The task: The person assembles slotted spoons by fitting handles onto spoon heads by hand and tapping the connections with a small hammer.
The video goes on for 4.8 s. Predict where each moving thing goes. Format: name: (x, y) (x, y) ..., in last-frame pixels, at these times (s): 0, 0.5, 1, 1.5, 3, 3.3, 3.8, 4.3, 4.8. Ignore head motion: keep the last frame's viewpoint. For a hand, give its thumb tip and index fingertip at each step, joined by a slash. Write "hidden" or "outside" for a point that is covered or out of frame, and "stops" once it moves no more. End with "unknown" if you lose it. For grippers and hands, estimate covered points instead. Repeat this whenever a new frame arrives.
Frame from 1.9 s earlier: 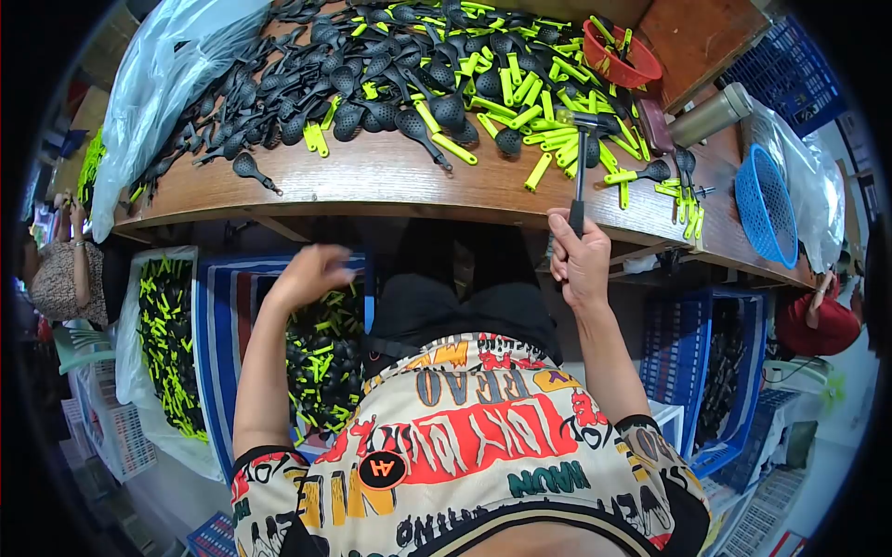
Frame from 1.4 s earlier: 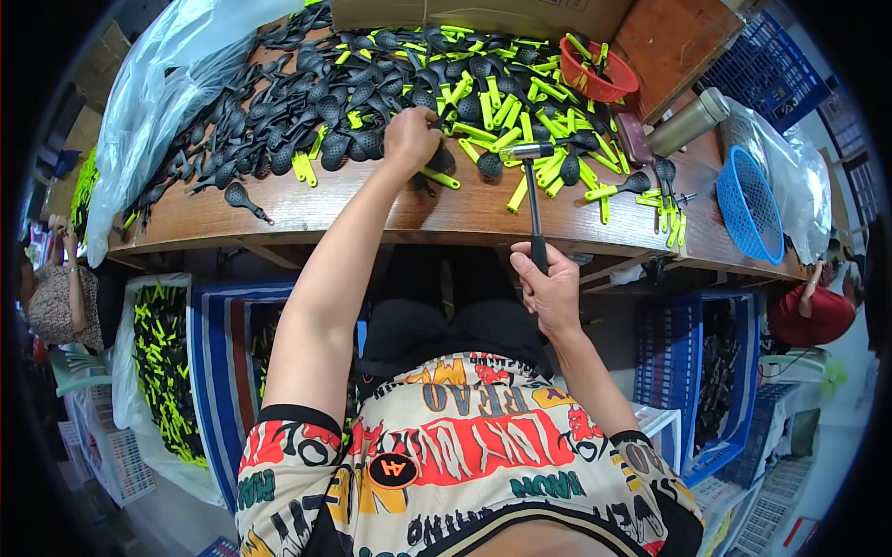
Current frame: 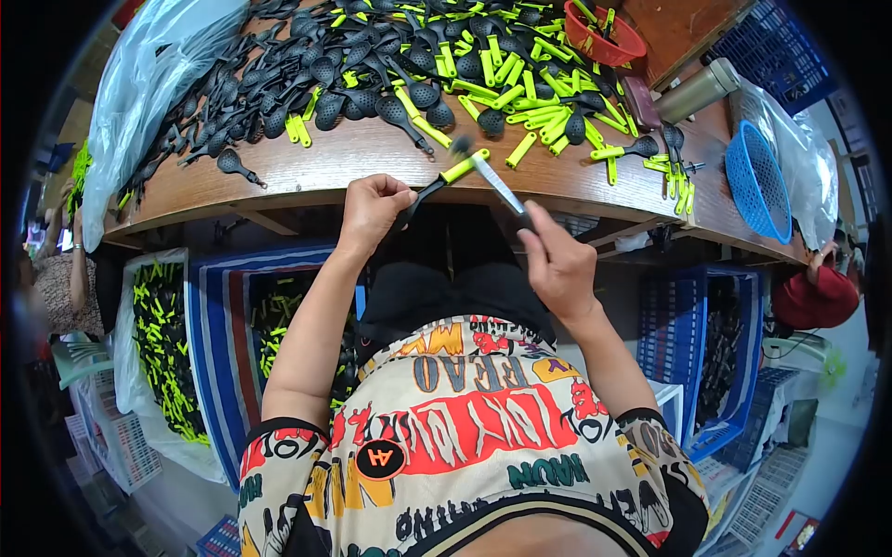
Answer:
small hammer with black grip: (499, 185) (512, 177) (538, 151) (524, 161) (591, 105) (545, 128) (479, 121) (494, 189) (506, 172)
black slotted spoon with lime handle: (440, 181) (435, 182) (460, 208) (446, 237) hidden hidden hidden hidden hidden
black slotted spoon head: hidden hidden hidden hidden (497, 90) (430, 193) (435, 192) (423, 186) (422, 186)
lime green handle cover half: hidden hidden hidden hidden (533, 85) (463, 179) (466, 175) (446, 161) (451, 158)
left hand: (414, 194)/(411, 197) (408, 196)/(405, 199) (422, 217)/(419, 216) (446, 240)/(447, 242) (492, 96)/(491, 96) (433, 193)/(425, 206) (436, 197)/(431, 211) (425, 186)/(420, 198) (425, 185)/(416, 199)
right hand: (526, 232)/(531, 205) (534, 217)/(541, 195) (530, 190)/(527, 201) (510, 206)/(513, 215) (567, 138)/(565, 143) (551, 169)/(539, 170) (495, 142)/(508, 145) (521, 228)/(522, 214) (522, 221)/(525, 205)

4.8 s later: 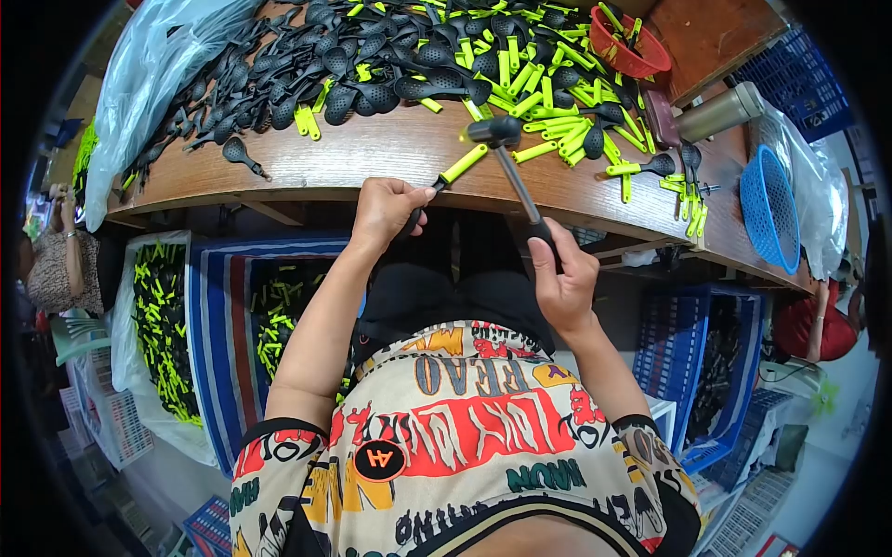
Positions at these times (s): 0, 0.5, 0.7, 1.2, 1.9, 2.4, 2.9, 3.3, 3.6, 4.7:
small hammer with black grip: (520, 188) (486, 205) (530, 187) (495, 191) (495, 189) (547, 145) (576, 154) (564, 163) (557, 161) (508, 163)
black slotted spoon head: (431, 192) (433, 190) (432, 190) (432, 190) (430, 191) (452, 216) (427, 186) (424, 148) (418, 147) (411, 162)
lime green handle cover half: (463, 164) (470, 159) (465, 163) (464, 165) (463, 167) (494, 210) (509, 200) (494, 200) (488, 200) (475, 203)
left hand: (433, 191)/(424, 205) (434, 188)/(424, 202) (431, 192)/(423, 207) (432, 192)/(424, 207) (431, 192)/(423, 206) (449, 214)/(443, 222) (439, 183)/(423, 158) (462, 169)/(463, 161) (462, 172)/(460, 163) (432, 171)/(434, 168)
right hand: (531, 241)/(536, 224) (513, 240)/(521, 223) (525, 242)/(527, 222) (518, 235)/(521, 217) (519, 233)/(521, 221) (525, 190)/(525, 193) (537, 194)/(537, 196) (522, 211)/(523, 209) (510, 210)/(517, 210) (495, 199)/(494, 206)

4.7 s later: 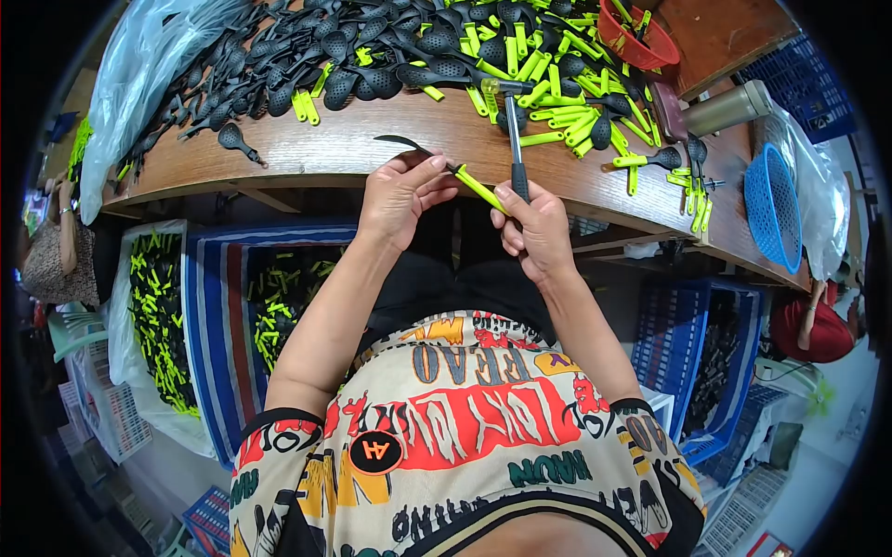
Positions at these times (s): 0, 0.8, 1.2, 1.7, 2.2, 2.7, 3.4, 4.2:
small hammer with black grip: (516, 150) (518, 142) (518, 113) (479, 172) (475, 193) (481, 180) (467, 197) (488, 168)
black slotted spoon head: (415, 148) (413, 152) (408, 184) (401, 166) (400, 195) (400, 190) stops
lime green handle cover half: (481, 191) (481, 189) (479, 170) (455, 135) (447, 141) (452, 150) stops
left hand: (437, 157)/(439, 154) (415, 150)/(413, 141) (400, 176)/(398, 172) (390, 167)/(381, 159) (408, 205)/(396, 189) (405, 200)/(398, 194) (406, 197)/(401, 184) (404, 195)/(401, 181)
right hand: (502, 187)/(501, 194) (497, 196)/(503, 189) (508, 164)/(515, 163) (497, 216)/(502, 206) (501, 233)/(507, 218) (512, 224)/(516, 204) (500, 237)/(508, 212) (510, 219)/(517, 194)

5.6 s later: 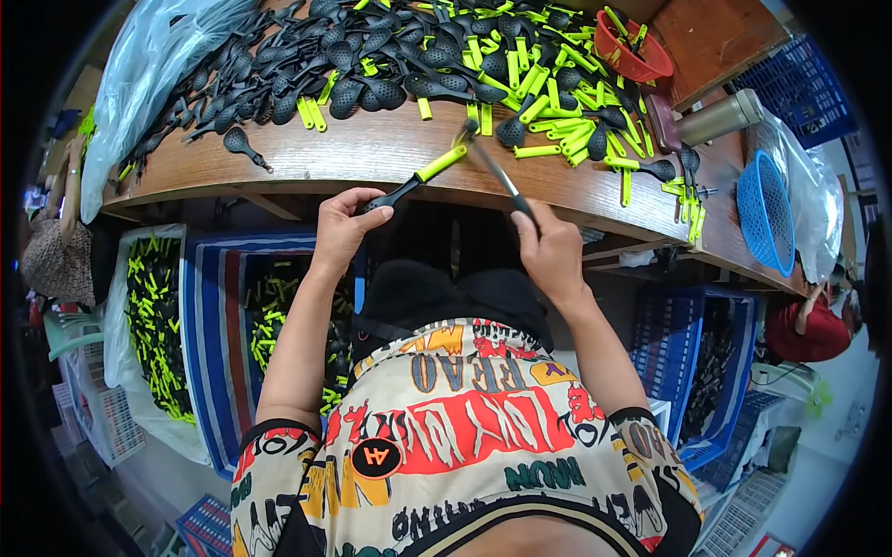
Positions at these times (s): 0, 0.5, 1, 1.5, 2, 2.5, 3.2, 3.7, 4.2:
small hammer with black grip: (502, 178) (523, 138) (521, 149) (527, 155) (521, 157) (508, 147) (479, 158) stops
black slotted spoon head: (390, 198) (416, 211) (384, 181) (384, 174) (388, 180) (383, 181) (395, 178) (414, 174) (416, 171)
lime green handle cover half: (442, 163) (479, 197) (471, 202) (471, 207) (466, 208) (467, 209) (461, 204) (472, 210) (479, 228)
left hand: (390, 211)/(387, 197) (399, 224)/(403, 209) (418, 184)/(418, 172) (415, 180)/(419, 171) (429, 188)/(424, 167) (427, 188)/(426, 174) (435, 182)/(436, 180) (456, 193)/(455, 192) (457, 192)/(457, 189)
right hand: (520, 214)/(522, 206) (508, 176)/(505, 186) (496, 207)/(494, 201) (488, 220)/(490, 211) (487, 218)/(492, 214) (498, 200)/(504, 204) (474, 197)/(475, 182) (468, 221)/(472, 210) (465, 222)/(477, 211)

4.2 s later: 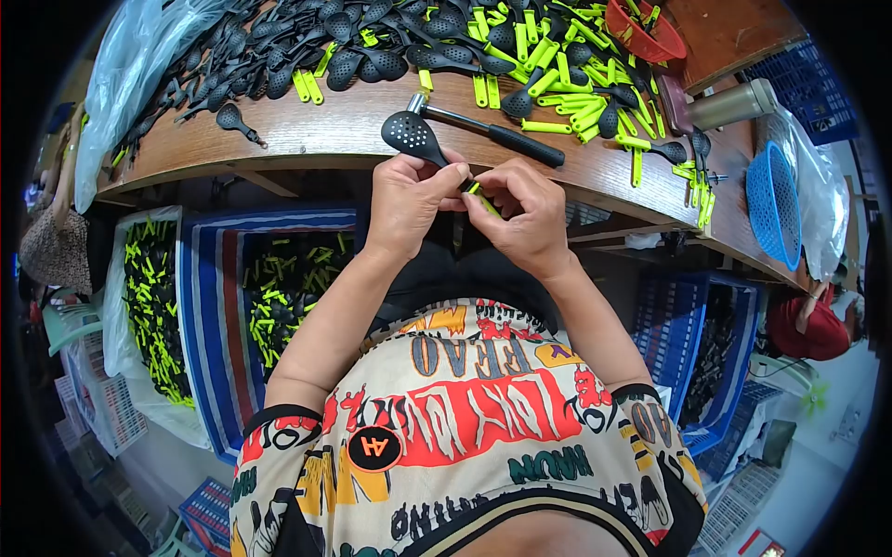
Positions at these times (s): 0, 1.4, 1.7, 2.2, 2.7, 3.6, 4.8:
black slotted spoon head: (418, 142) (423, 138) (433, 142) (406, 133) (415, 152) (430, 148) (460, 128)
lime green handle cover half: (485, 203) (496, 206) (492, 210) (492, 217) (524, 214) (474, 245) (503, 201)
lime green hollow handle half: hidden hidden hidden (473, 179) (480, 204) (504, 267) hidden
left hand: (462, 165)/(462, 162) (468, 168)/(467, 157) (474, 172)/(473, 163) (439, 145)/(442, 143) (438, 157)/(442, 160) (455, 164)/(456, 161) (480, 165)/(472, 178)
right hand: (470, 197)/(484, 186) (483, 200)/(499, 188) (482, 211)/(498, 195) (484, 220)/(506, 215) (515, 180)/(503, 169) (468, 222)/(463, 232) (492, 172)/(488, 162)

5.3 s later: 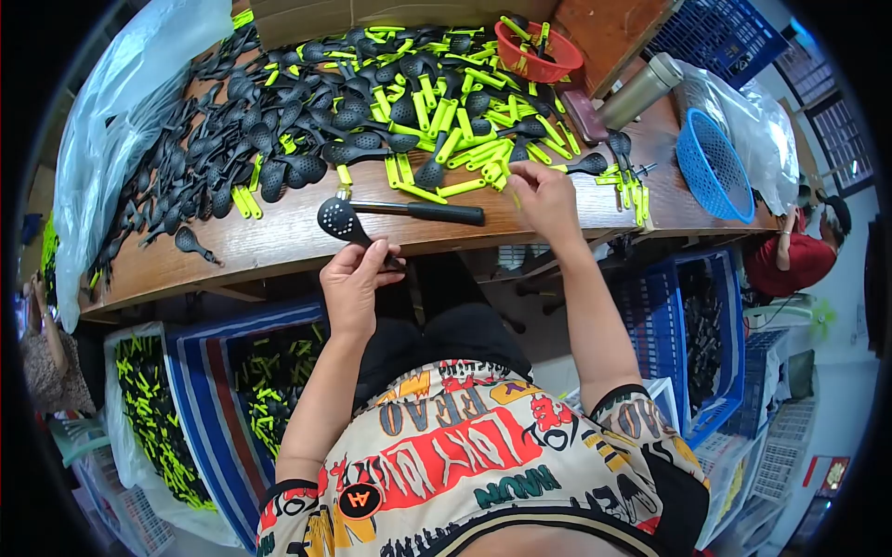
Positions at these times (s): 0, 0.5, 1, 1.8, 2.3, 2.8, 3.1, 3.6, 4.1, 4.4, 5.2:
black slotted spoon head: (351, 230) (355, 237) (361, 233) (357, 230) (354, 228) (356, 225) (357, 224) (367, 194) (385, 184) (381, 199) (348, 215)
lime green handle piece: hidden hidden hidden hidden hidden hidden hidden hidden (419, 202) (413, 210) (434, 240)
right hand: (509, 179)/(511, 174) (537, 196)/(537, 188) (575, 141)/(580, 139) (568, 128)/(567, 126) (550, 100)/(548, 98) (553, 81)/(553, 86) (548, 78)/(557, 81) (477, 120)/(474, 108) (419, 203)/(417, 189) (425, 206)/(413, 198) (421, 242)/(419, 234)

